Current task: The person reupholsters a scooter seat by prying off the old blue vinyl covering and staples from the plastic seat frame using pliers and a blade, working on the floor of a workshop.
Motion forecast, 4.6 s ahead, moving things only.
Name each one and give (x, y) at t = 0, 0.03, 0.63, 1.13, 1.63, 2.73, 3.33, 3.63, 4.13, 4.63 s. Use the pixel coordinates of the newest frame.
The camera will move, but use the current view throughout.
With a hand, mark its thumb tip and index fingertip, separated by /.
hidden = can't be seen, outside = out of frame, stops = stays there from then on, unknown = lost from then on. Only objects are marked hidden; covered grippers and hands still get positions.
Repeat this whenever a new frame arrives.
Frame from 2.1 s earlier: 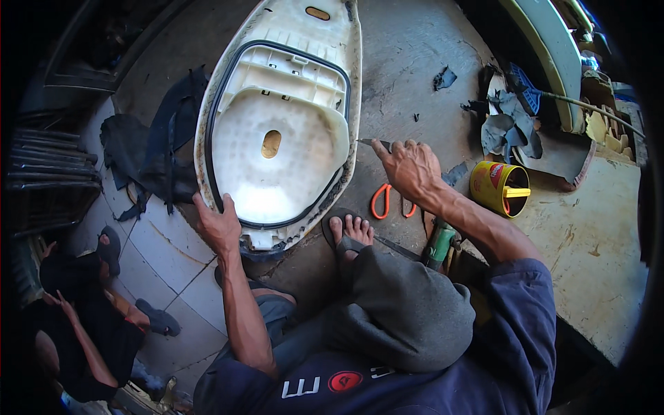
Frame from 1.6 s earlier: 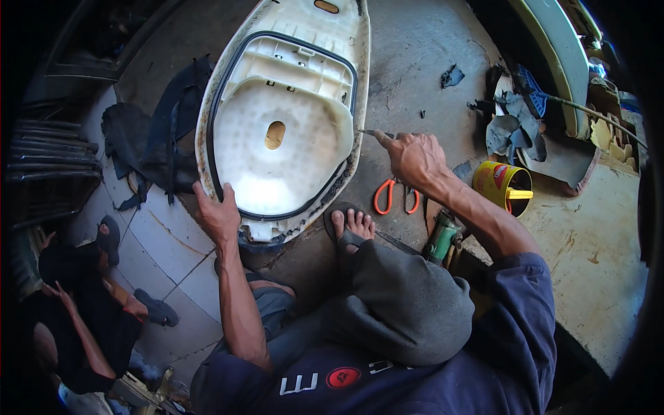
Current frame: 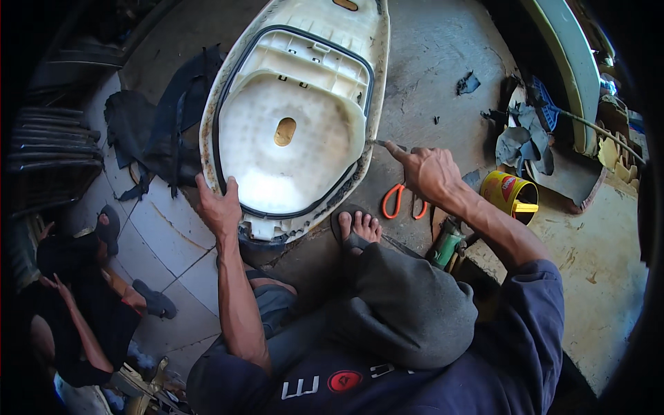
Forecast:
white plastic scooter seat base: (296, 114) (295, 112) (295, 113) (295, 111) (298, 121) (297, 122) (296, 118) (299, 122) (303, 122) (318, 103)
small metal pliers: (392, 146) (393, 145) (393, 153) (392, 153) (383, 170) (381, 176) (381, 178) (373, 185) (379, 188) (422, 194)
left hand: (232, 177)/(201, 173) (233, 179)/(201, 174) (231, 178)/(206, 172) (229, 177)/(205, 171) (233, 179)/(210, 172) (232, 178)/(211, 170) (231, 176)/(209, 167) (233, 177)/(212, 168) (236, 175)/(216, 167) (261, 161)/(238, 154)
right hand: (412, 162)/(389, 141) (412, 165)/(389, 144) (409, 179)/(389, 156) (412, 177)/(392, 154) (403, 189)/(382, 164) (403, 191)/(380, 164) (401, 195)/(379, 169) (398, 208)/(381, 177) (396, 209)/(378, 182) (415, 202)/(422, 185)

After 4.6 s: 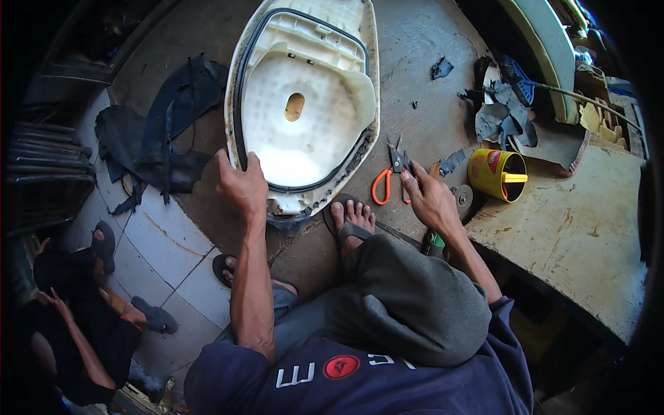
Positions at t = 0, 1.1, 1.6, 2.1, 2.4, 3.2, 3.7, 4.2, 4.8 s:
white plastic scooter seat base: (301, 95) (326, 93) (326, 93) (324, 92) stops
small metal pliers: (411, 171) (399, 154) (404, 152) (398, 152) (400, 145) (398, 139) (399, 140) (392, 145) (399, 152)
left hand: (252, 156)/(229, 151) (287, 166)/(263, 159) (289, 165)/(267, 153) (279, 159)/(254, 143) (272, 158)/(246, 133) (272, 158)/(251, 132) (273, 159)/(250, 139) stops
right hand: (405, 178)/(410, 163) (401, 151)/(408, 166) (402, 152)/(412, 160) (397, 144)/(405, 162) (401, 143)/(409, 154) (399, 138)/(398, 138) (401, 142)/(402, 142) (390, 142)/(393, 142) (408, 161)/(400, 152)

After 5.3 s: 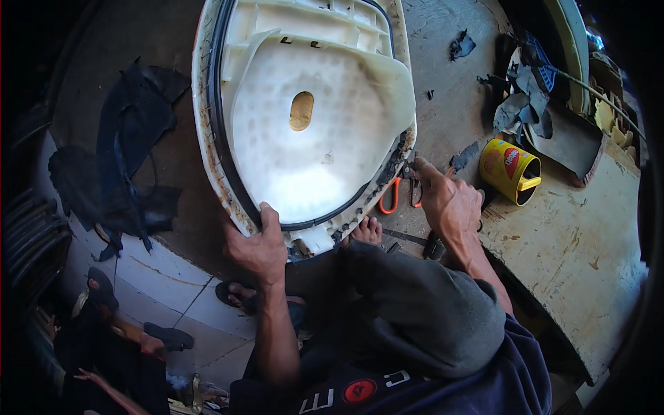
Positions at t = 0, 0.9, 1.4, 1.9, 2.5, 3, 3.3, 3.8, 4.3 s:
white plastic scooter seat base: (306, 101) (314, 95) (308, 94) (315, 95) (315, 95) (323, 99) stops
small metal pliers: (416, 166) (420, 167) (413, 163) (398, 155) (410, 167) (405, 171) (408, 166) (403, 163) (402, 166)
left hand: (263, 207)/(230, 195) (266, 202)/(234, 188) (259, 197)/(235, 185) (265, 194)/(238, 178) (262, 200)/(228, 179) (272, 202)/(240, 177) (267, 204)/(231, 178) (262, 193)/(226, 169) (269, 200)/(235, 172)
right hand: (431, 182)/(424, 164) (424, 174)/(422, 159) (415, 168)/(411, 157) (403, 157)/(400, 152) (419, 177)/(410, 162) (408, 172)/(405, 160) (410, 177)/(408, 162) (404, 168)/(400, 158) (402, 176)/(399, 165)

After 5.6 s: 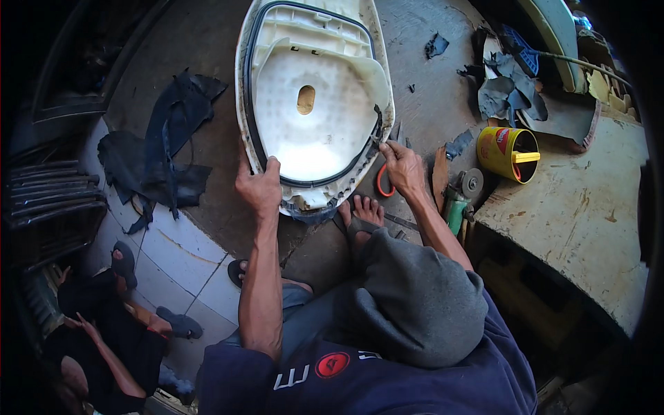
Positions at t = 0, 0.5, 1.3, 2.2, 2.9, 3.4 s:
small metal pliers: (382, 145) (388, 156) (389, 156) (386, 156) (387, 162) (383, 163)
right hand: (382, 149)/(385, 146) (391, 154)/(391, 148) (391, 165)/(390, 157) (385, 164)/(387, 160) (390, 168)/(385, 159) (383, 163)/(380, 156)

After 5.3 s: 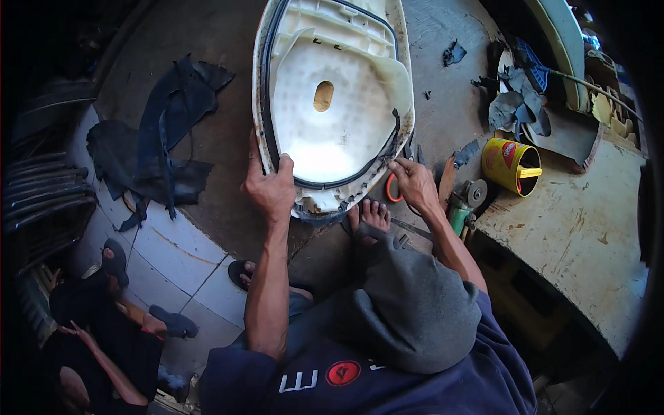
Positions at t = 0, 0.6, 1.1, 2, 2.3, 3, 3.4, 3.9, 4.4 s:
white plastic scooter seat base: (331, 87) (340, 88) (338, 88) (336, 86) (345, 90) (336, 82) (344, 83) (326, 77) (334, 74)
small metal pliers: (392, 163) (388, 177) (385, 181) (387, 181) (379, 185) (376, 184) (373, 189) (374, 186) (418, 114)
left hand: (281, 155)/(256, 129) (292, 158)/(266, 132) (290, 153)/(264, 125) (284, 145)/(260, 117) (295, 154)/(271, 126) (282, 141)/(259, 112) (292, 144)/(269, 116) (265, 138)/(246, 120) (388, 139)/(378, 130)
right hand: (396, 164)/(396, 158) (391, 179)/(391, 172) (386, 183)/(386, 175) (387, 182)/(386, 175) (382, 190)/(382, 184) (379, 187)/(376, 179) (372, 194)/(372, 187) (375, 190)/(377, 178) (402, 115)/(404, 113)

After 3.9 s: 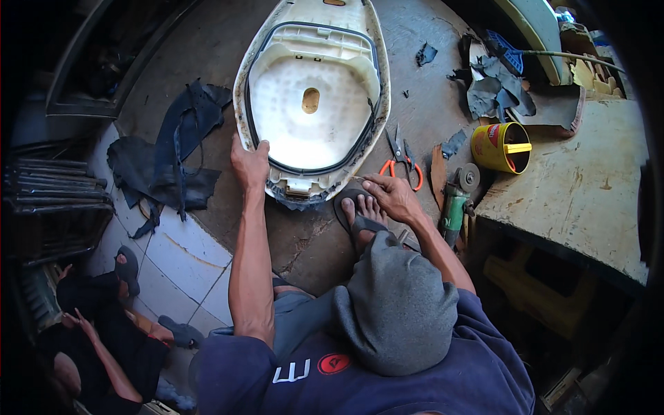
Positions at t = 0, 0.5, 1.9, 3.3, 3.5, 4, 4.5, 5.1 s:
white plastic scooter seat base: (313, 88) (317, 82) (317, 82) (297, 97) (302, 97) stops
small metal pliers: (366, 181) (397, 109) (400, 117) (403, 59) (409, 124) (408, 154) (406, 165) (402, 171)
left hand: (264, 141)/(248, 127) (372, 133)/(362, 128) (379, 109)/(366, 112) (267, 142)/(257, 135) (249, 126)/(259, 116) (234, 123)/(246, 112) (234, 120)/(244, 108) (234, 119)/(243, 107)
right hand: (366, 182)/(369, 174) (381, 110)/(385, 111) (389, 113)/(389, 115) (397, 62)/(394, 75) (415, 124)/(412, 120) (418, 163)/(408, 149) (416, 169)/(410, 162) (413, 175)/(403, 168)

